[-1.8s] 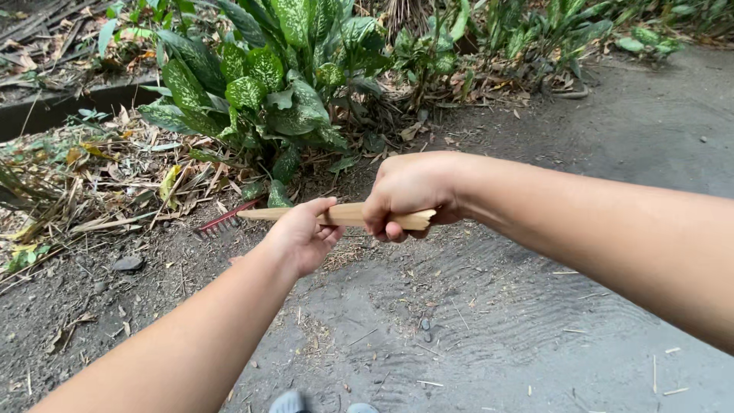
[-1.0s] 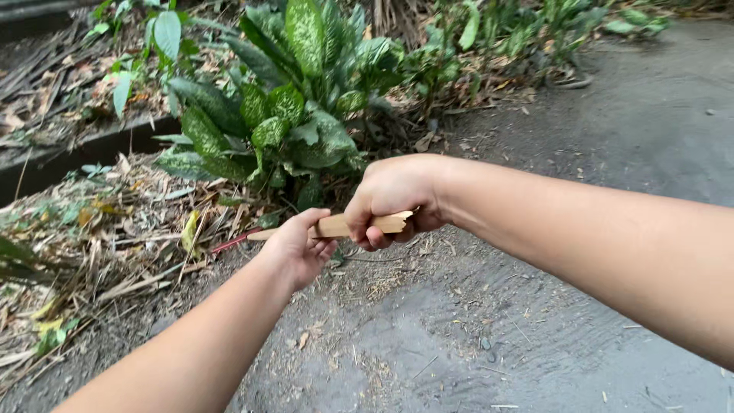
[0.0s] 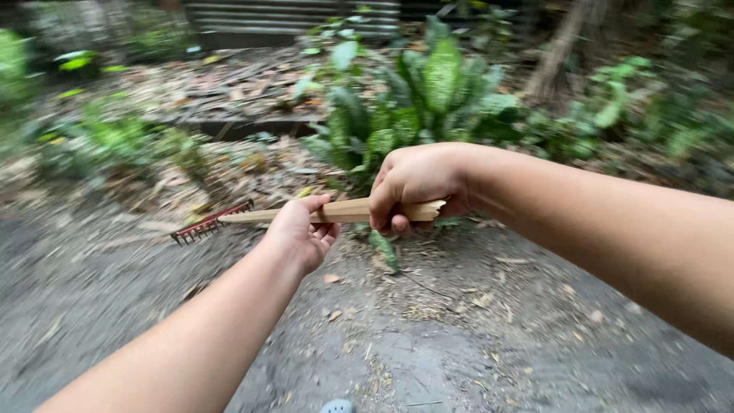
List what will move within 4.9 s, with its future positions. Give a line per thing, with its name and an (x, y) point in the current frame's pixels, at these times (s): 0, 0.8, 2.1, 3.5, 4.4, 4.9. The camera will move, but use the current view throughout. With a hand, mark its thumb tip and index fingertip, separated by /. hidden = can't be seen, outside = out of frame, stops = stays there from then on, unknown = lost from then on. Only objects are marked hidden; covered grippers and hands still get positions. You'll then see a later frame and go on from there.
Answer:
red rake with wooden handle: (328, 212) (85, 350) outside outside outside outside
left hand: (324, 195)/(323, 200) (72, 338)/(78, 339) (14, 360)/outside outside outside outside
right hand: (373, 222)/(380, 226) (162, 287)/(174, 292) outside outside outside outside

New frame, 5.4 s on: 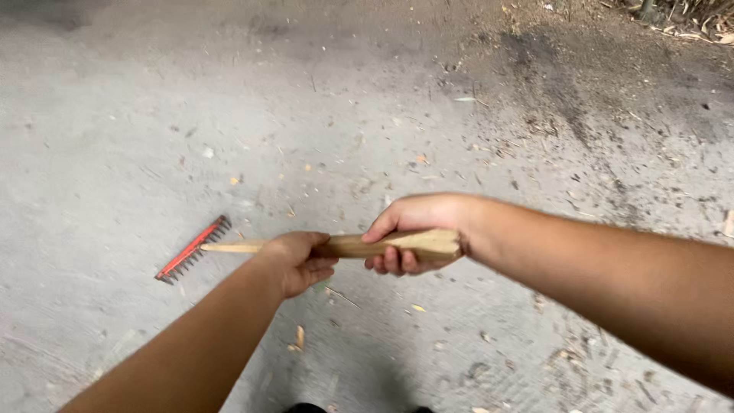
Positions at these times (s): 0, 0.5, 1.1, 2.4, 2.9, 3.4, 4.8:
red rake with wooden handle: (330, 247) (346, 242) (326, 237) (358, 238) (344, 233) (352, 249) (326, 294)
left hand: (321, 236)/(330, 242) (344, 224)/(349, 235) (323, 221)/(332, 235) (353, 261)/(350, 243) (337, 251)/(336, 235) (348, 263)/(347, 249) (324, 310)/(323, 302)
right hand: (363, 245)/(370, 264) (418, 237)/(411, 252) (366, 236)/(374, 248) (420, 216)/(433, 220) (404, 218)/(413, 221) (404, 238)/(405, 252) (380, 271)/(384, 281)

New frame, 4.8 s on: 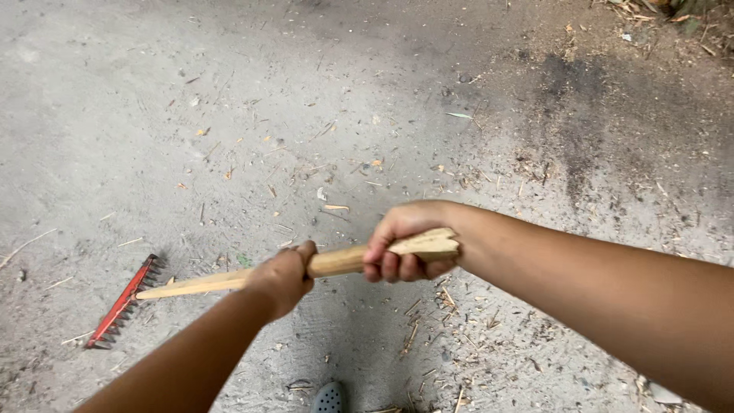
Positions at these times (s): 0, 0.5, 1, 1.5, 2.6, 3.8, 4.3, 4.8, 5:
red rake with wooden handle: (317, 265) (396, 237) (396, 199) (377, 229) (349, 202) (425, 213) (400, 190) (327, 198) (326, 201)
left hand: (312, 280)/(313, 274) (392, 255)/(392, 235) (388, 220)/(387, 204) (372, 244)/(373, 234) (334, 216)/(337, 204) (421, 227)/(422, 211) (389, 205)/(396, 195) (324, 215)/(320, 194) (328, 218)/(323, 197)
right hand: (372, 259)/(373, 270) (478, 238)/(481, 248) (482, 197)/(486, 211) (437, 237)/(439, 247) (399, 213)/(400, 223) (479, 222)/(488, 232) (452, 203)/(459, 210) (337, 204)/(338, 210) (336, 208)/(340, 215)

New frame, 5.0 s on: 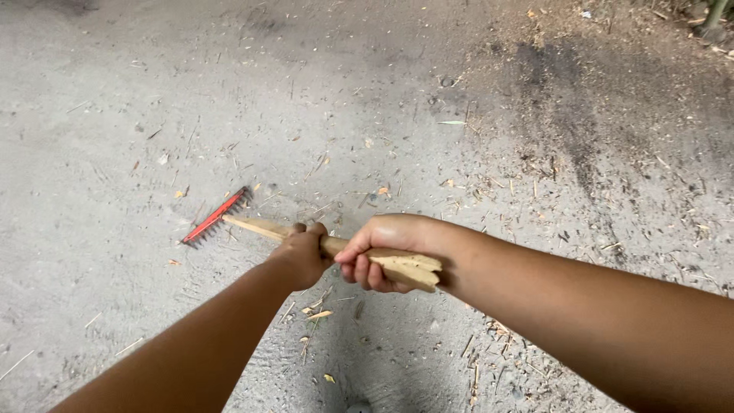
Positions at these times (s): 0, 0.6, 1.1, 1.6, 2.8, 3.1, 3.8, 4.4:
red rake with wooden handle: (328, 247) (376, 235) (394, 225) (341, 205) (411, 224) (407, 209) (332, 224) (377, 227)
left hand: (332, 260)/(324, 237) (369, 227)/(361, 214) (389, 206)/(399, 211) (341, 183)/(350, 192) (402, 197)/(411, 211) (395, 180)/(399, 196) (332, 202)/(347, 215) (373, 205)/(386, 216)
right hand: (340, 260)/(345, 266) (428, 241)/(435, 261) (438, 241)/(434, 252) (352, 199)/(357, 215) (453, 222)/(451, 237) (454, 210)/(449, 227) (346, 221)/(354, 234) (409, 227)/(416, 240)

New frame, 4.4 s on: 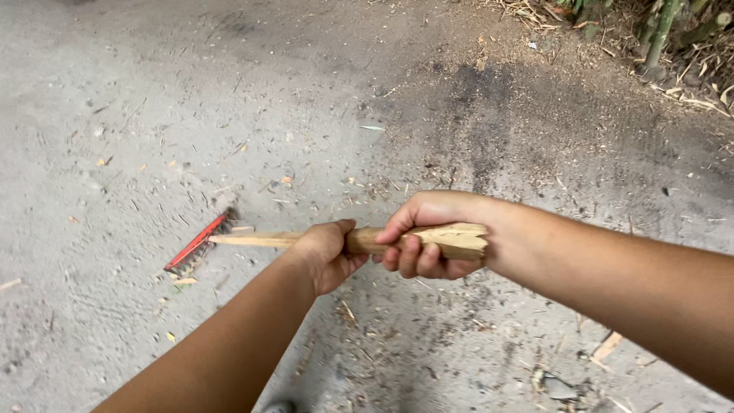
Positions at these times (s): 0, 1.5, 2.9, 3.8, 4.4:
red rake with wooden handle: (353, 241) (302, 273) (357, 227) (308, 268) (341, 230)
left hand: (348, 219)/(362, 230) (293, 256)/(308, 263) (352, 207)/(359, 218) (302, 254)/(316, 259) (341, 220)/(353, 221)
right hand: (384, 240)/(392, 252) (339, 265)/(346, 278) (429, 224)/(423, 240) (326, 261)/(333, 277) (377, 235)/(383, 240)

